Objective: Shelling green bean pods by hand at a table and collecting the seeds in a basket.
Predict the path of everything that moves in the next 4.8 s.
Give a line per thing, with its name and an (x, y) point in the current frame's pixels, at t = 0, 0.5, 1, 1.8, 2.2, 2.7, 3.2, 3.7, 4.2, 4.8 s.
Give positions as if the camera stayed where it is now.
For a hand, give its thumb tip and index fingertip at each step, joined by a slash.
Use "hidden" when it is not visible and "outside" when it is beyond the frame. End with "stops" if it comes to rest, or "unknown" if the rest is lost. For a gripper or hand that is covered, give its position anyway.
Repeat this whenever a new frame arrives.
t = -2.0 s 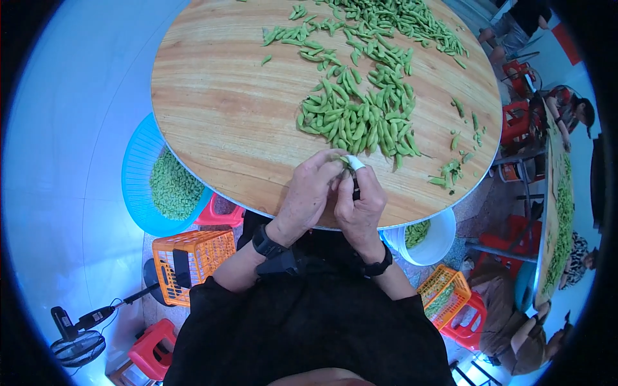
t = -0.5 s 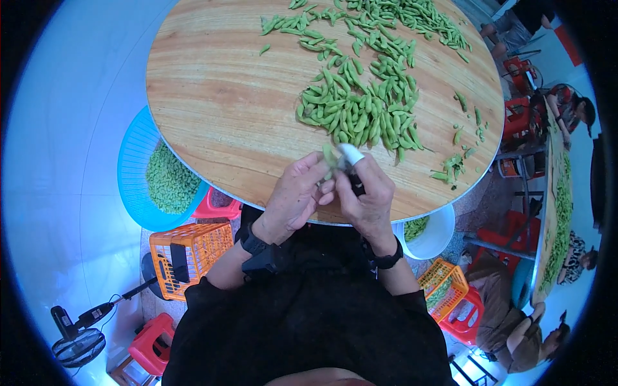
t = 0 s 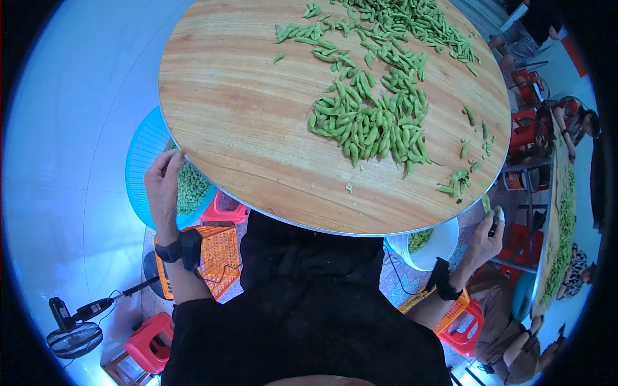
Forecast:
small black-handled shelling blade: (493, 228) (446, 205) (362, 181) (367, 184) (364, 200) (345, 210) (430, 211) (421, 206) (368, 190) (371, 197)
green bean pod: hidden hidden hidden (343, 180) (342, 190) (335, 182) (415, 193) hidden hidden hidden
green bean pod: hidden hidden (318, 149) (319, 155) (319, 155) (319, 155) (321, 155) (332, 164) (345, 178) (349, 184)
left hand: (184, 155)/(185, 153) (312, 127)/(309, 117) (310, 150)/(306, 141) (335, 182)/(333, 184) (338, 188)/(340, 186) (331, 179)/(345, 169) (314, 170)/(320, 159) (325, 168)/(324, 166) (336, 179)/(335, 178) (345, 186)/(339, 191)
right hand: (490, 214)/(498, 207) (442, 195)/(447, 178) (352, 177)/(344, 162) (356, 182)/(341, 173) (351, 196)/(343, 184) (340, 199)/(342, 182) (421, 206)/(423, 190) (415, 201)/(415, 182) (354, 185)/(344, 174) (360, 197)/(353, 186)

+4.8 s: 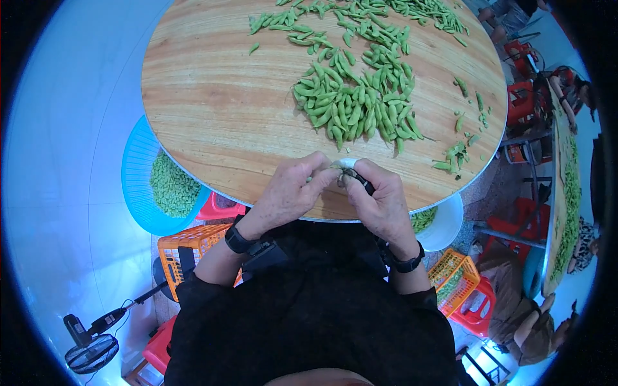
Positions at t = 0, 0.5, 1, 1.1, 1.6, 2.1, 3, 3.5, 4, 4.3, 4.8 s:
small black-handled shelling blade: (360, 180) (353, 178) (365, 177) (368, 178) (485, 205) (440, 181) (362, 174) (363, 175) (352, 188) (392, 179) (479, 200)
green bean pod: (337, 169) (334, 164) (345, 160) (348, 159) (479, 191) hidden hidden hidden hidden hidden hidden
green bean pod: hidden hidden hidden hidden hidden hidden (336, 164) (342, 177) (335, 178) (377, 158) hidden
handful of shelled green beans: hidden hidden (337, 168) (333, 170) (330, 170) (321, 168) (305, 164) hidden hidden hidden hidden
left hand: (332, 171)/(327, 177) (327, 165)/(335, 170) (330, 154)/(353, 154) (323, 146)/(353, 154) (295, 128)/(344, 138) (341, 141)/(326, 133) (335, 170)/(329, 169) (338, 176)/(334, 178) (332, 178)/(334, 170) (331, 149)/(343, 142) (323, 119)/(332, 106)
right hand: (348, 181)/(341, 170) (345, 174)/(342, 158) (357, 166)/(356, 148) (362, 166)/(360, 147) (485, 199)/(490, 192) (437, 170)/(441, 149) (348, 176)/(336, 158) (358, 183)/(342, 171) (345, 187)/(340, 171) (392, 175)/(389, 156) (476, 198)/(483, 181)

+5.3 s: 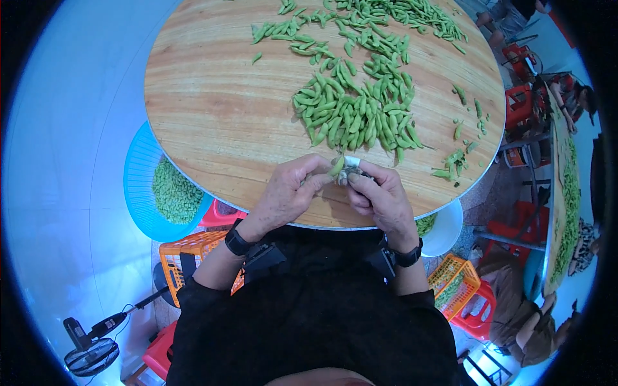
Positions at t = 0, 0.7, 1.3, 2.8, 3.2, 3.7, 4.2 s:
small black-handled shelling blade: (358, 174) (367, 179) (358, 189) (371, 175) (366, 186) (364, 182) (369, 178)
green bean pod: (337, 167) (348, 179) (337, 172) (347, 183) (349, 172) (342, 181) (341, 178)
left hand: (329, 178)/(332, 172) (343, 193)/(343, 192) (326, 174)/(331, 187) (340, 180)/(342, 185) (342, 176)/(344, 188) (336, 181)/(339, 195) (336, 184)/(349, 183)
right hand: (352, 176)/(338, 173) (358, 182)/(345, 174) (346, 179)/(347, 166) (350, 173)/(352, 153) (351, 172)/(362, 152) (345, 180)/(348, 160) (347, 169)/(350, 152)

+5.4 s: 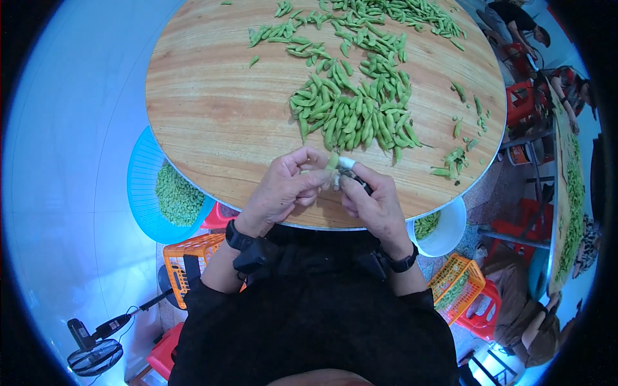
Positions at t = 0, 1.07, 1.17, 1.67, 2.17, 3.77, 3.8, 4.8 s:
small black-handled shelling blade: (358, 181) (361, 184) (362, 182) (364, 185) (348, 185) (486, 192) (483, 190) (346, 174)
green bean pod: (331, 165) (340, 181) (342, 181) (339, 179) (334, 165) hidden hidden hidden
handful of shelled green beans: (305, 173) hidden hidden hidden (327, 186) hidden hidden hidden
left hand: (325, 174)/(327, 163) (335, 193)/(331, 192) (335, 188)/(333, 190) (337, 178)/(336, 178) (329, 165)/(344, 155) (300, 133)/(294, 130) (301, 132)/(295, 129) (317, 184)/(315, 170)
right hand: (348, 179)/(337, 166) (353, 184)/(339, 178) (355, 184)/(340, 181) (351, 186)/(347, 180) (341, 177)/(343, 160) (485, 180)/(490, 174) (481, 177)/(485, 170) (340, 175)/(325, 171)

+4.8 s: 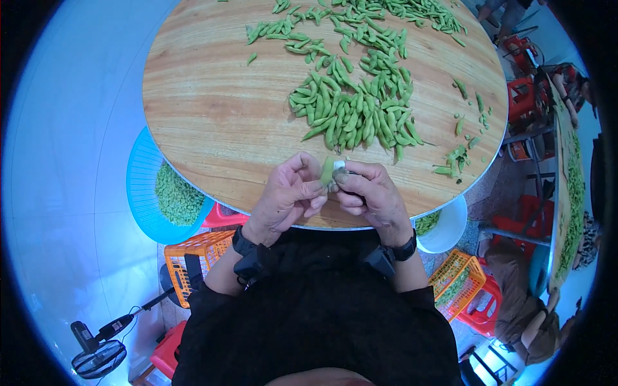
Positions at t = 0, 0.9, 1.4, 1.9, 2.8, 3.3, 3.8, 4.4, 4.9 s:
small black-handled shelling blade: (349, 174) (354, 181) (357, 185) (481, 207) (358, 168) (361, 177) (360, 166) (368, 172) (360, 182)
green bean pod: (326, 172) (322, 165) (338, 161) hidden hidden hidden hidden hidden hidden
green bean pod: (317, 130) (317, 130) (317, 130) (317, 126) (340, 167) (332, 170) (336, 189) (338, 176) (335, 172)
left hand: (320, 184)/(317, 169) (320, 169)/(335, 156) (323, 165)/(336, 145) (314, 134)/(308, 125) (333, 176)/(335, 178) (323, 167)/(328, 187) (329, 180)/(331, 200) (336, 170)/(346, 172) (331, 172)/(346, 165)
right hand: (343, 175)/(328, 170) (332, 183)/(332, 170) (355, 170)/(354, 152) (480, 197)/(483, 189) (349, 170)/(335, 163) (344, 176)/(338, 167) (342, 170)/(333, 154) (347, 165)/(347, 149) (346, 167)/(350, 151)

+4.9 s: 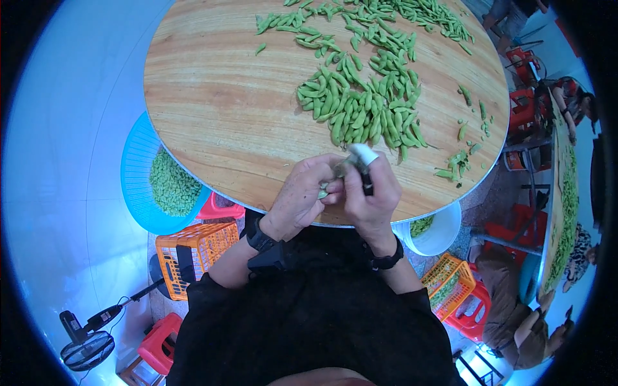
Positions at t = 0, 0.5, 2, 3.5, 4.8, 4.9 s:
small black-handled shelling blade: (365, 179) (492, 207) (358, 168) (363, 177) (403, 163) (459, 177)
green bean pod: (341, 168) (476, 191) hidden hidden hidden hidden
green bean pod: hidden hidden (337, 166) (336, 168) (387, 153) (446, 165)
handful of shelled green beans: (323, 191) hidden (310, 164) (311, 187) (303, 177) (267, 174)
left hand: (336, 168)/(351, 162) (316, 128)/(316, 126) (333, 166)/(327, 157) (326, 159)/(329, 159) (294, 140)/(316, 150) (246, 137)/(265, 147)
right hand: (352, 164)/(356, 148) (486, 193)/(490, 184) (346, 166)/(332, 157) (342, 175)/(345, 151) (396, 162)/(395, 141) (447, 171)/(451, 153)

